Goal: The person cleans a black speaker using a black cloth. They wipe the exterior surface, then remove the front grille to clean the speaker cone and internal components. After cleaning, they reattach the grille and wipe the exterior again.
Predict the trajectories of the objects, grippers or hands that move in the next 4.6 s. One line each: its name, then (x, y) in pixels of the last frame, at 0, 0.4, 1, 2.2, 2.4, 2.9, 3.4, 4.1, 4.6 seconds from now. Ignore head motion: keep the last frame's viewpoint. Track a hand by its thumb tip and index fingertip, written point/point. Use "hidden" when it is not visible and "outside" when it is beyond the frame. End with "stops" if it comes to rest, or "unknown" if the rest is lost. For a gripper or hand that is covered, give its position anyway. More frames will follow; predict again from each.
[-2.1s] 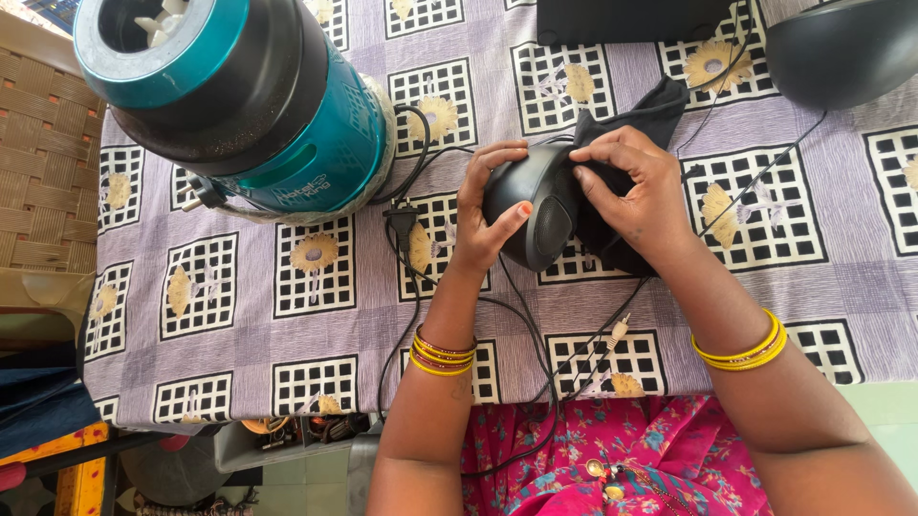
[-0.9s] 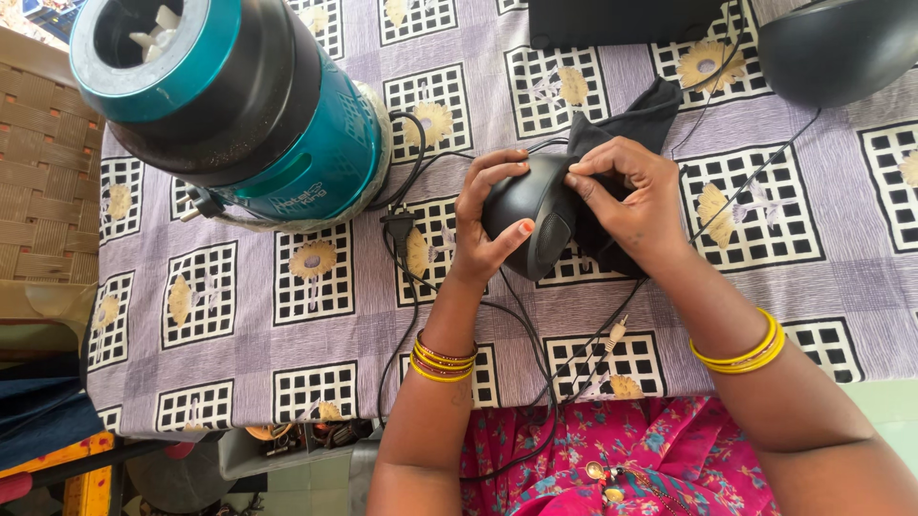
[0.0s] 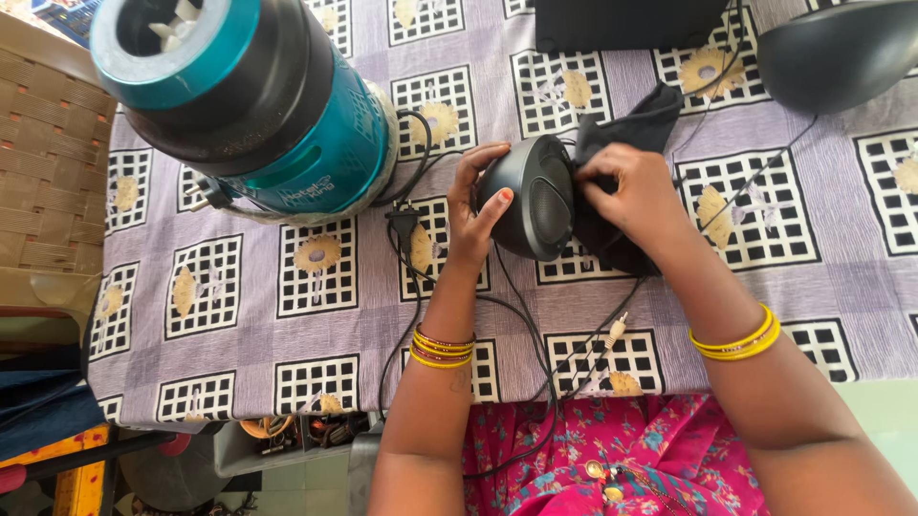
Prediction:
round black speaker: (528, 198) (531, 200) (527, 201) (524, 203) (523, 203) (515, 188) (517, 197) (518, 178) (526, 183)
left hand: (508, 194)/(503, 153) (513, 197)/(512, 156) (533, 218)/(518, 149) (507, 207)/(508, 149) (506, 209)/(509, 150) (473, 180)/(482, 137) (489, 195)/(495, 144) (495, 168)/(481, 142) (526, 186)/(492, 147)
right hand: (585, 184)/(579, 168) (581, 169)/(575, 154) (567, 189)/(557, 178) (575, 189)/(553, 174) (565, 202)/(538, 184) (580, 192)/(570, 186) (556, 198)/(535, 177) (568, 192)/(561, 177) (553, 194)/(551, 172)

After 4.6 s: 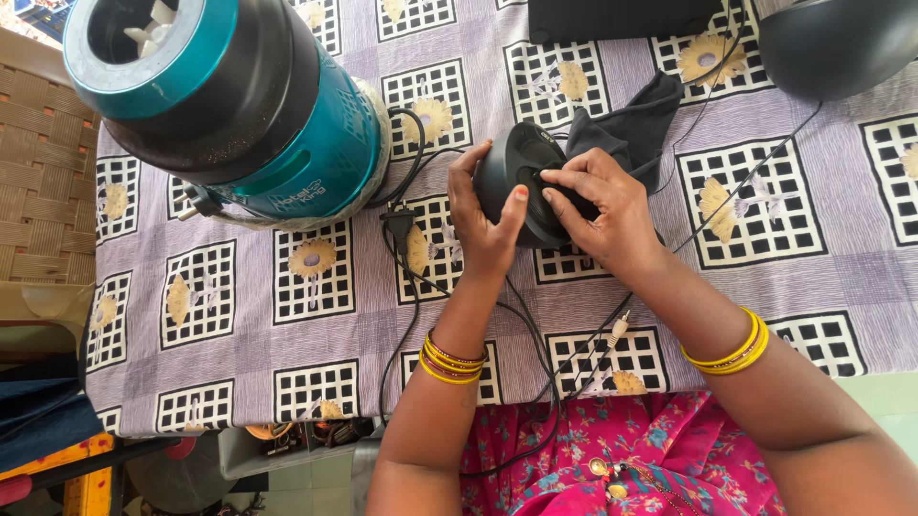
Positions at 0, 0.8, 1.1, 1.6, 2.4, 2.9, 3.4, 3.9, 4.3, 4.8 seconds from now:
left hand: (522, 187)/(486, 147) (538, 208)/(505, 153) (501, 186)/(484, 142) (517, 195)/(495, 145) (512, 200)/(497, 144) (494, 187)/(483, 139) (487, 183)/(483, 137) (506, 188)/(485, 141) (482, 183)/(477, 140) (496, 186)/(482, 139)
right hand: (550, 195)/(547, 172) (558, 201)/(561, 189) (565, 204)/(571, 193) (559, 203)/(562, 189) (534, 234)/(528, 221) (534, 242)/(532, 230) (565, 229)/(564, 221) (540, 205)/(535, 181) (548, 239)/(520, 225) (543, 211)/(516, 180)

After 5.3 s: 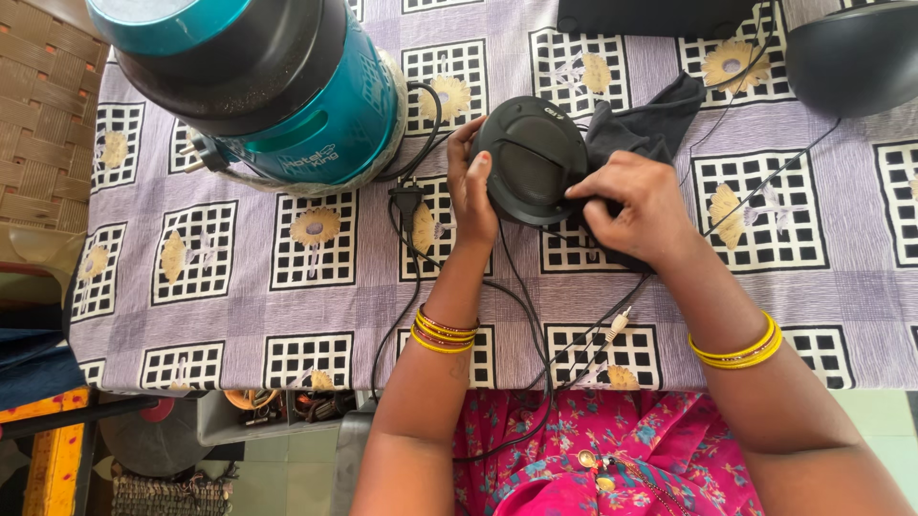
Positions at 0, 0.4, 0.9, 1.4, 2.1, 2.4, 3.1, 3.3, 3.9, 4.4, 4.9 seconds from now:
black cloth: (637, 140) (635, 142) (628, 154) (637, 142) (638, 145) (639, 146) (636, 147) (637, 147) (636, 146) (636, 147) (625, 188)
left hand: (482, 156)/(485, 121) (480, 159)/(483, 124) (478, 158)/(479, 123) (480, 159)/(481, 124) (488, 161)/(487, 124) (500, 164)/(496, 123) (498, 165)/(498, 122) (497, 164)/(497, 122) (506, 165)/(498, 122) (513, 165)/(495, 123) (499, 164)/(491, 120)
right hand: (594, 200)/(575, 192) (603, 208)/(582, 200) (624, 184)/(595, 181) (581, 213)/(572, 193) (572, 219)/(571, 205) (575, 223)/(578, 212) (575, 228)/(568, 216) (576, 226)/(566, 217) (572, 217)/(573, 207) (575, 211)/(573, 208) (620, 147)/(621, 129)

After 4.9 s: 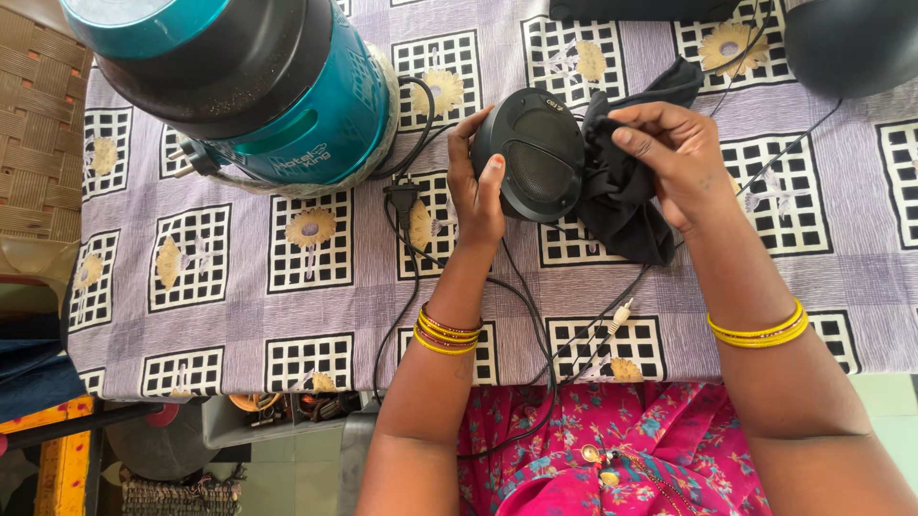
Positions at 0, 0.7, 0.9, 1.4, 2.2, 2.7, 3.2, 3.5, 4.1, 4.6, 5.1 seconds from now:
round black speaker: (529, 155) (528, 154) (531, 155) (532, 171) (521, 155) (522, 152) (527, 167) (533, 181) stops
black cloth: (624, 179) (638, 137) (625, 165) (645, 130) (639, 139) (635, 142) (634, 139) (647, 122) (643, 136) (630, 136) (630, 134)
left hand: (496, 158)/(487, 113) (491, 148)/(486, 111) (487, 150)/(486, 109) (509, 165)/(505, 117) (462, 152)/(467, 119) (476, 157)/(474, 121) (474, 163)/(480, 118) (514, 183)/(514, 127) stops
right hand: (619, 138)/(619, 120) (584, 213)/(555, 205) (602, 163)/(589, 150) (565, 175)/(550, 133) (574, 220)/(565, 214) (553, 234)/(518, 221) (616, 166)/(594, 165) (598, 169)/(571, 136) (584, 189)/(546, 160) (609, 166)/(578, 145) (612, 164)/(584, 152)

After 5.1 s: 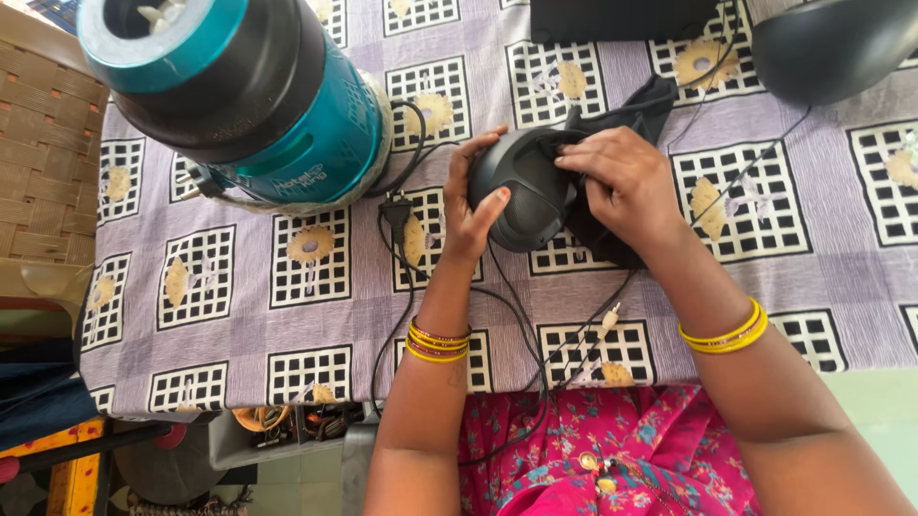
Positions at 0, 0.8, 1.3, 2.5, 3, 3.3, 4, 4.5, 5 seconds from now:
round black speaker: (519, 189) (524, 186) (507, 199) (513, 179) (510, 175) (505, 184) (527, 184) (543, 187) (544, 190)
black cloth: (607, 140) (624, 134) (619, 136) (598, 158) (614, 135) (618, 135) (618, 134) (618, 134) (617, 127)
left hand: (503, 193)/(494, 138) (518, 203)/(503, 139) (502, 204)/(482, 142) (516, 238)/(486, 139) (513, 231)/(477, 133) (512, 240)/(482, 134) (548, 234)/(515, 134) (551, 240)/(525, 139) (554, 240)/(522, 133)
right hand: (592, 169)/(564, 158) (590, 162)/(565, 134) (579, 171)/(555, 153) (596, 160)/(592, 128) (574, 161)/(566, 139) (571, 168)/(558, 149) (585, 185)/(562, 172) (590, 147)/(574, 128) (582, 152)/(556, 133)

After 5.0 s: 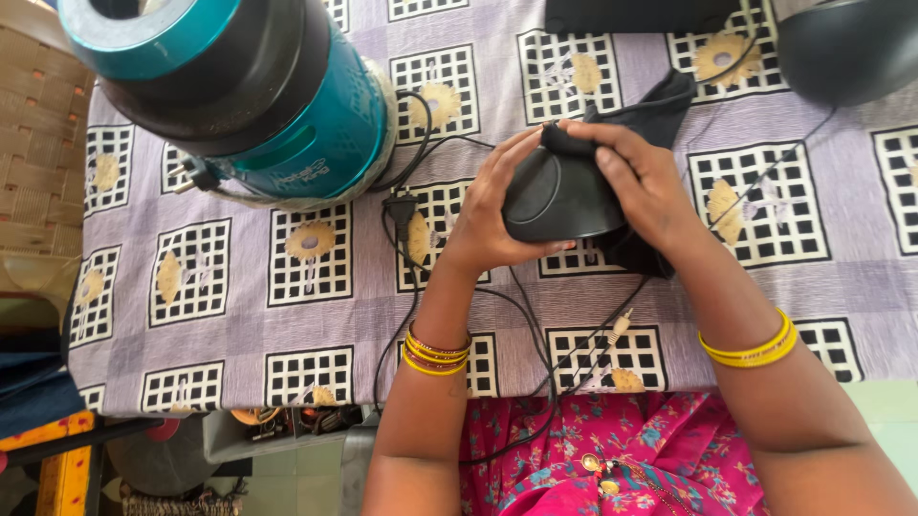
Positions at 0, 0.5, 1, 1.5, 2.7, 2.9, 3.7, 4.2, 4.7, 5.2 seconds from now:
round black speaker: (561, 193) (536, 172) (530, 167) (519, 164) (556, 211) (516, 168) (551, 199) (513, 151) (555, 183) (526, 151)
black cloth: (638, 129) (635, 141) (619, 181) (644, 138) (637, 141) (631, 146) (639, 135) (633, 146) stops
left hand: (569, 245)/(540, 134) (556, 220)/(508, 119) (541, 195)/(495, 123) (497, 161)/(476, 132) (502, 169)/(537, 172) (455, 151)/(512, 141) (493, 160)/(540, 165) (454, 150)/(521, 148) (497, 152)/(544, 158) (468, 152)/(526, 158)
right hand: (600, 154)/(574, 134) (576, 203)/(543, 192) (605, 149)/(591, 129) (591, 168)/(572, 127) (629, 169)/(616, 154) (571, 205)/(564, 199) (610, 158)/(594, 142) (585, 205)/(549, 181) (629, 156)/(607, 134) (577, 226)/(537, 213)

